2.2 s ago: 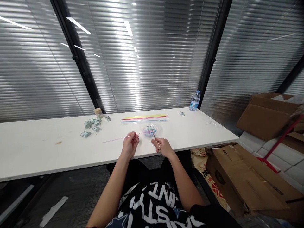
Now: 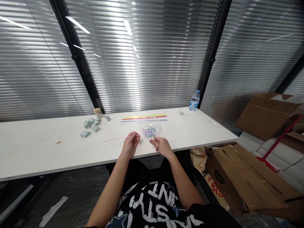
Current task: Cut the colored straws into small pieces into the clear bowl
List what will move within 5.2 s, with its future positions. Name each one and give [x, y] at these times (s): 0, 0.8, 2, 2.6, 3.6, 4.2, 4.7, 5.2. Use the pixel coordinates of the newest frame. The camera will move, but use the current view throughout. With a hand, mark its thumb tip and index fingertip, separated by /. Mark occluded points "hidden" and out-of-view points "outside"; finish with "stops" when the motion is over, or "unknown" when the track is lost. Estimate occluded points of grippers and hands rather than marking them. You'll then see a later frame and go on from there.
left hand: [136, 133]/[136, 135] [138, 133]/[137, 135] [139, 133]/[138, 135] [127, 130]/[130, 134] [133, 132]/[133, 134] stops

